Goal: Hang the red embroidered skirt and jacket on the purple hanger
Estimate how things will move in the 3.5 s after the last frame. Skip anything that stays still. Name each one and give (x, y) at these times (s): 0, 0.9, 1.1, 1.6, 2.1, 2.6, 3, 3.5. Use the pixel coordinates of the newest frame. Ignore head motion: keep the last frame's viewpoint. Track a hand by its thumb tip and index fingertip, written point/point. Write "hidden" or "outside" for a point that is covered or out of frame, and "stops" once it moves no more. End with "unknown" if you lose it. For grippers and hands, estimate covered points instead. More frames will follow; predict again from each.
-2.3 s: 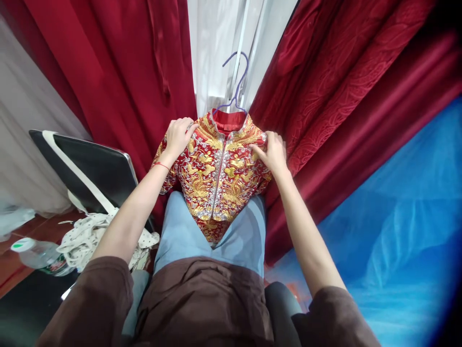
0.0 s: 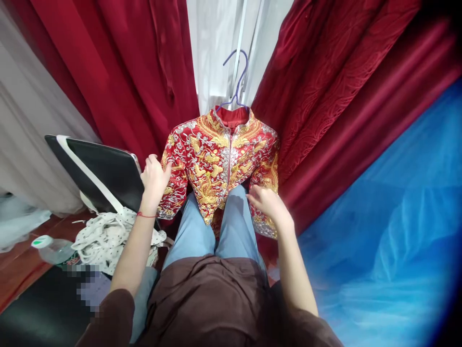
left hand: (170, 162)/(161, 156) (227, 137)/(223, 144) (225, 140)/(222, 146) (231, 142)/(224, 149) (215, 195)/(209, 200) (213, 208)/(208, 210) (201, 206)/(197, 207) (195, 194)/(187, 190)
right hand: (249, 194)/(251, 196) (224, 147)/(222, 152) (223, 143)/(221, 152) (225, 154)/(224, 164) (216, 202)/(216, 210) (213, 215)/(212, 223) (220, 218)/(216, 223) (209, 195)/(207, 199)

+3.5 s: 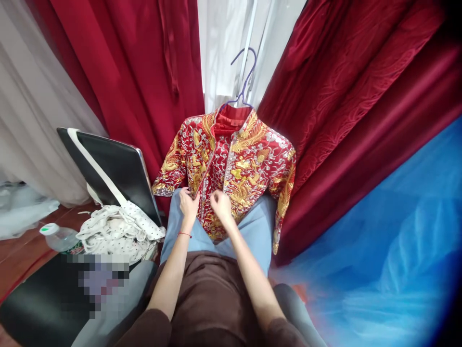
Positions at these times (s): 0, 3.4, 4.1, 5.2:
red and gold embroidered jacket: (231, 166) (236, 166) (252, 177) (288, 199)
red embroidered skirt: (213, 207) (213, 207) (213, 186) (226, 184)
right hand: (211, 193)/(209, 198) (208, 119)/(209, 111) (242, 120)/(240, 113) (290, 172)/(312, 174)

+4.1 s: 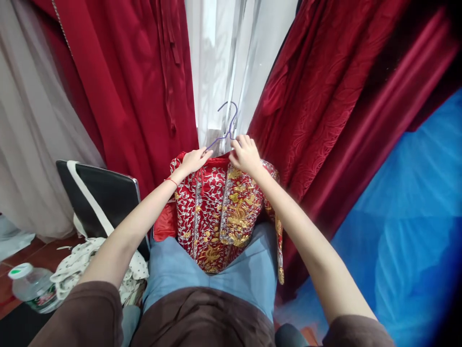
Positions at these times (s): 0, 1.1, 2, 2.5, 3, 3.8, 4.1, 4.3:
red and gold embroidered jacket: (242, 202) (276, 223) (246, 247) (293, 251) (260, 220) (208, 253) (200, 244) (171, 234)
red embroidered skirt: (206, 212) (218, 210) (201, 224) (203, 216) (200, 216) (198, 165) (217, 165) (228, 189)
left hand: (212, 149)/(208, 155) (200, 145)/(202, 148) (217, 179)/(204, 184) (222, 178)/(210, 186) (235, 154)/(237, 161) (184, 198)/(190, 191) (181, 188)/(183, 182) (159, 179)/(161, 166)
right hand: (230, 153)/(228, 147) (273, 199)/(293, 200) (232, 228)/(254, 224) (326, 190)/(310, 220) (283, 88)/(271, 123) (189, 160)/(191, 167) (212, 176)/(225, 185) (234, 174)/(246, 184)

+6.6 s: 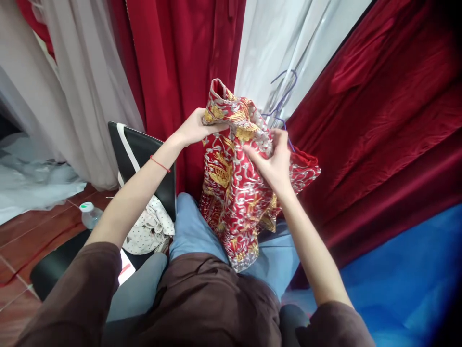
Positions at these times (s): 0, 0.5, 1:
red and gold embroidered jacket: (235, 178) (196, 156) (103, 158)
left hand: (228, 129)/(227, 116) (179, 110)/(177, 102) (55, 191)/(70, 173)
right hand: (247, 150)/(262, 133) (215, 154)/(214, 149) (170, 152)/(163, 139)

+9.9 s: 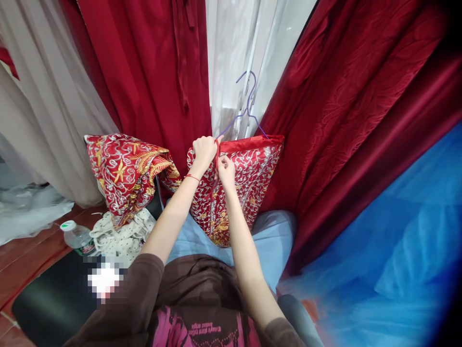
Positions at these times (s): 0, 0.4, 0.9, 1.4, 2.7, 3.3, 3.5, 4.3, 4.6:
red embroidered skirt: (232, 191) (232, 189) (234, 188) (233, 186) (233, 188) (234, 196) (236, 198) (223, 201) (238, 191)
left hand: (221, 134)/(212, 144) (225, 140)/(211, 146) (219, 137)/(211, 143) (218, 145)/(212, 145) (187, 138)/(186, 141) (200, 154)/(200, 154) unknown
right hand: (217, 157)/(218, 165) (218, 145)/(216, 154) (213, 173)/(212, 181) (214, 190)/(213, 195) (287, 147)/(285, 150) (284, 165)/(289, 170) (277, 191)/(287, 193) (267, 205)/(276, 216) (297, 160)/(301, 170)

